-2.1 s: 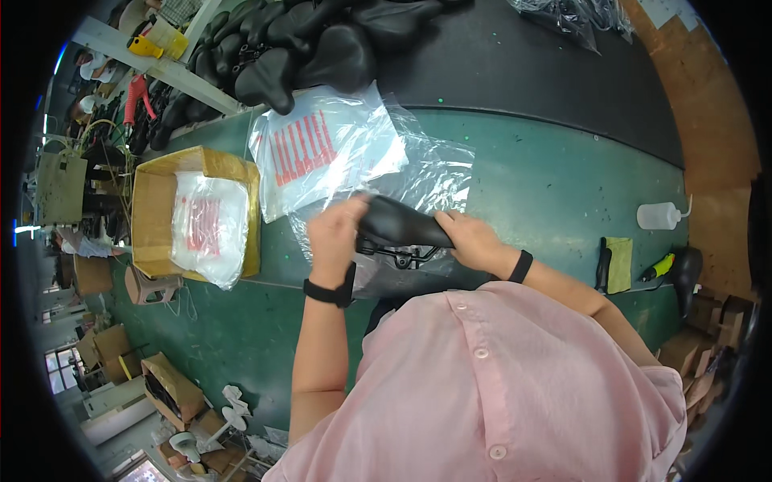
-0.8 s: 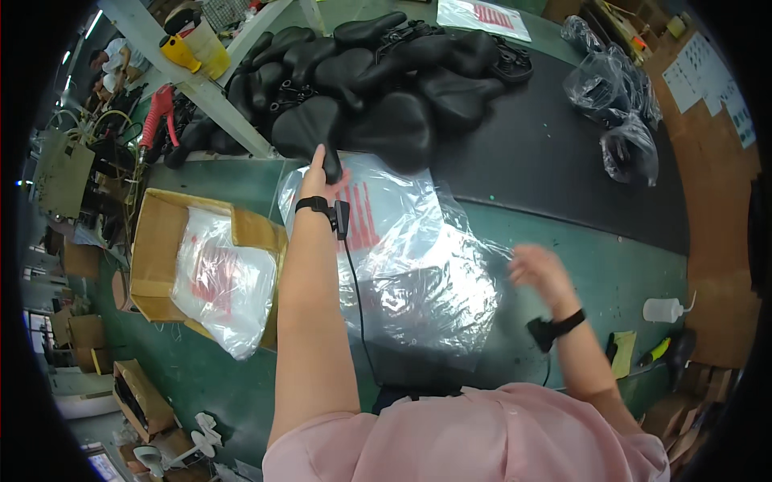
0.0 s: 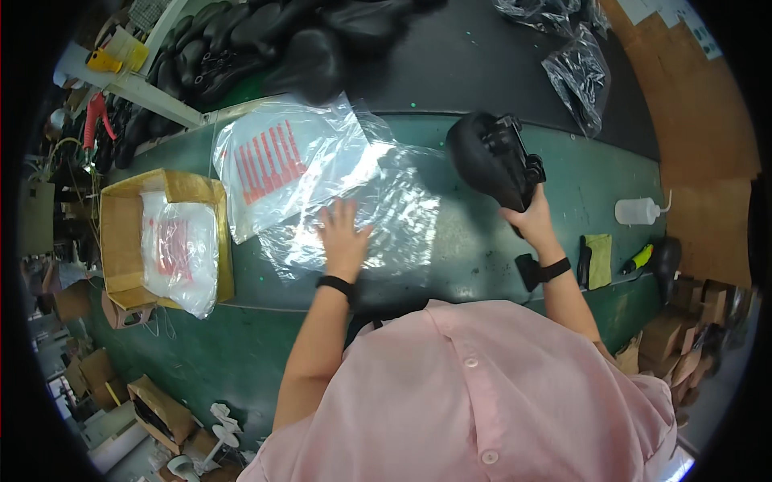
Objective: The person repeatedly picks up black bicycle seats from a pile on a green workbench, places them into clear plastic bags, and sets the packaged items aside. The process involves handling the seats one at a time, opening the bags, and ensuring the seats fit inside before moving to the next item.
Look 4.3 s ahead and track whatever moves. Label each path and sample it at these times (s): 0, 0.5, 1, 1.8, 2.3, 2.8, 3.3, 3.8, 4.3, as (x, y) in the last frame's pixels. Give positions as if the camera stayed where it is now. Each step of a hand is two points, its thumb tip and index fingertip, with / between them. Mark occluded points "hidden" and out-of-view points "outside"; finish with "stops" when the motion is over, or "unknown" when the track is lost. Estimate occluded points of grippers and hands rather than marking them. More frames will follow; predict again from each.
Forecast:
black bicycle seat: (492, 157) (494, 195) (465, 200) (394, 233) (408, 208) (535, 35) hidden hidden hidden
black bicycle seat: (311, 63) (311, 63) (311, 63) (311, 63) (311, 63) (311, 63) (301, 71) (408, 152) (506, 183)
clear plastic bag: (380, 223) (366, 205) (349, 226) (376, 262) (407, 186) (541, 45) hidden hidden hidden
clear plastic bag: (292, 163) (292, 163) (292, 163) (292, 163) (292, 163) (292, 163) (292, 163) (298, 183) (324, 191)
left hand: (375, 228)/(360, 202) (410, 229)/(409, 214) (410, 229)/(408, 230) (337, 211)/(350, 218) (430, 299)/(439, 285) (353, 224)/(350, 207) (337, 231)/(320, 199) (367, 244)/(338, 191) (490, 216)/(500, 225)
right hand: (502, 211)/(519, 182) (491, 241)/(505, 217) (468, 244)/(457, 231) (448, 248)/(442, 216) (436, 248)/(431, 241) (551, 69)/(527, 67) (316, 82)/(333, 73) (458, 141)/(449, 132) (535, 211)/(510, 208)

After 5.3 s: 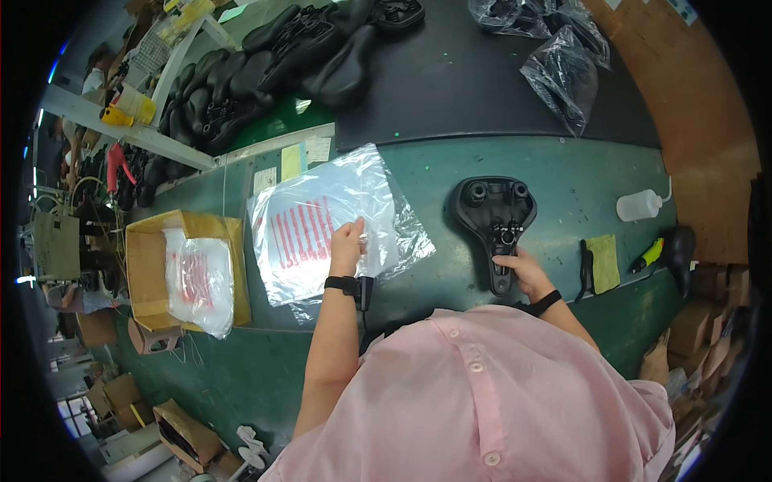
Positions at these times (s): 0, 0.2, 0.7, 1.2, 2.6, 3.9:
black bicycle seat: (495, 219) (488, 207) (349, 235) (374, 195) hidden hidden
black bicycle seat: (341, 70) (341, 70) (341, 70) (341, 70) (399, 250) (394, 281)
clear plastic bag: (323, 227) (329, 227) (320, 229) (360, 166) hidden hidden
left hand: (362, 222)/(363, 236) (353, 227)/(357, 233) (305, 240)/(315, 238) (367, 294)/(374, 281) (368, 239)/(370, 230) (358, 262)/(377, 268)
right hand: (497, 257)/(494, 245) (489, 250)/(480, 239) (401, 253)/(387, 223) (404, 240)/(402, 226) (466, 259)/(453, 237) (422, 285)/(432, 260)

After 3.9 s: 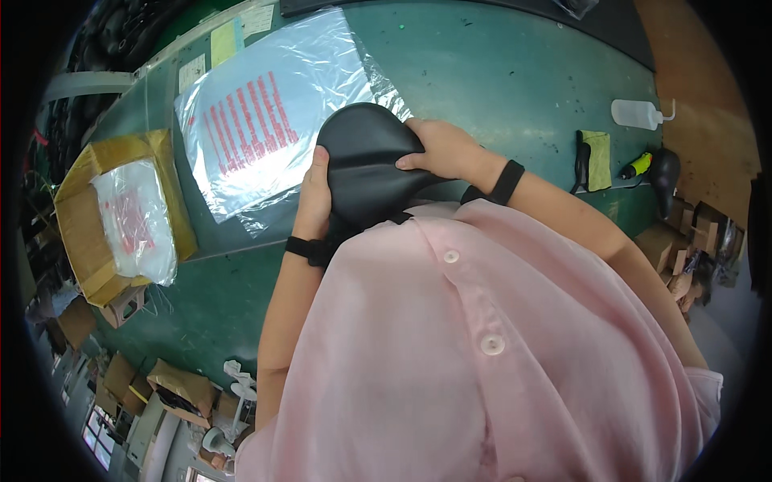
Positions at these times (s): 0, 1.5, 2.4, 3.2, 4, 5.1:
black bicycle seat: (368, 163) (367, 158) (481, 71) (299, 77) (300, 121) hidden
clear plastic bag: (268, 118) (268, 118) (275, 116) (260, 134) (298, 104) hidden
left hand: (318, 143)/(341, 150) (352, 158)/(321, 134) (348, 101)/(338, 101) (329, 125)/(325, 125) (237, 128)/(250, 119) (332, 164)/(336, 152)
right hand: (403, 166)/(411, 135) (428, 176)/(424, 147) (502, 133)/(522, 99) (348, 122)/(334, 106) (372, 126)/(349, 93) outside

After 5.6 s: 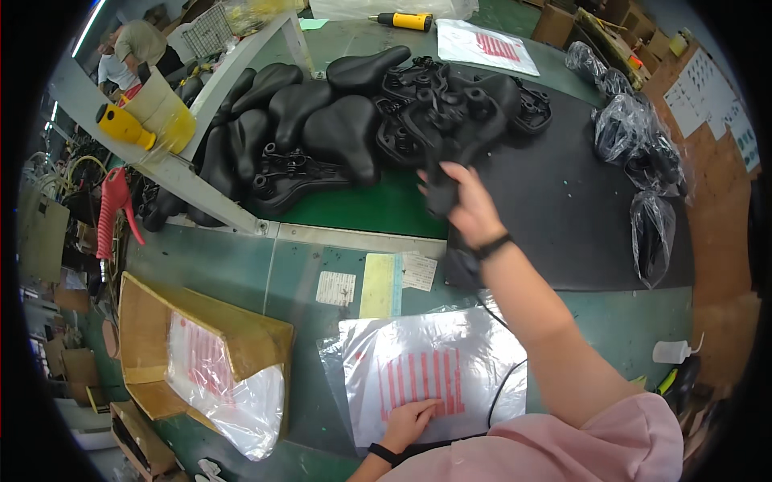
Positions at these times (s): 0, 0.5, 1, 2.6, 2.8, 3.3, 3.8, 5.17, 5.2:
black bicycle seat: (452, 123) (561, 377) (585, 367) (479, 403) (488, 394) (637, 264) hidden hidden hidden
black bicycle seat: (498, 99) (498, 99) (498, 99) (498, 99) (498, 99) (498, 99) (480, 98) (574, 371) (573, 370)
clear plastic bag: (432, 374) (432, 374) (432, 374) (442, 384) (460, 402) (620, 276) hidden hidden hidden
clear plastic bag: hidden hidden hidden hidden hidden (428, 368) (428, 368) (419, 358) (417, 357)
left hand: (431, 409)/(437, 402) (416, 383)/(409, 359) (482, 367)/(474, 343) (412, 374)/(417, 367) (486, 438)/(500, 430) (505, 438)/(519, 421) (425, 412)/(430, 409) (486, 376)/(476, 361) (482, 375)/(472, 363)
right hand: (446, 169)/(450, 157) (576, 389)/(564, 376) (567, 405)/(582, 368) (505, 406)/(508, 379) (507, 408)/(508, 388) (627, 296)/(617, 284) (473, 102)/(485, 116) (598, 347)/(594, 327) (598, 347)/(594, 327)

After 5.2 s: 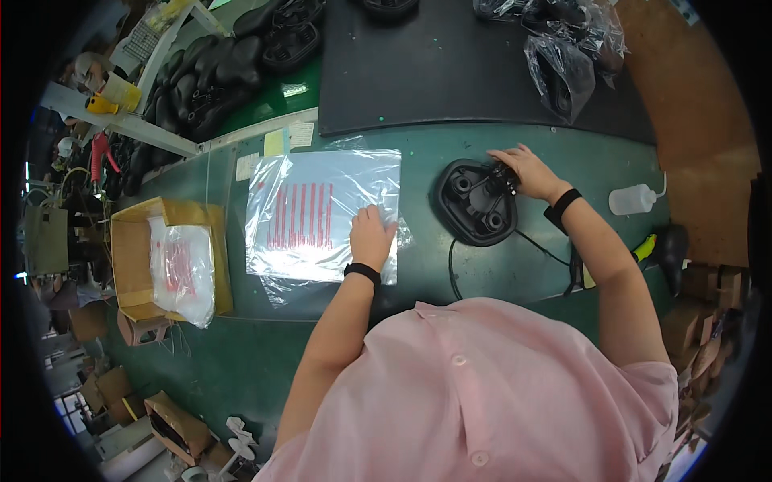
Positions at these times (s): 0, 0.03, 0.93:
black bicycle seat: (476, 201) (476, 201) (404, 188)
left hand: (390, 224)/(375, 210) (386, 223)/(373, 212) (360, 222)/(361, 224)
right hand: (514, 183)/(493, 157) (515, 184)/(495, 158) (432, 245)/(420, 229)

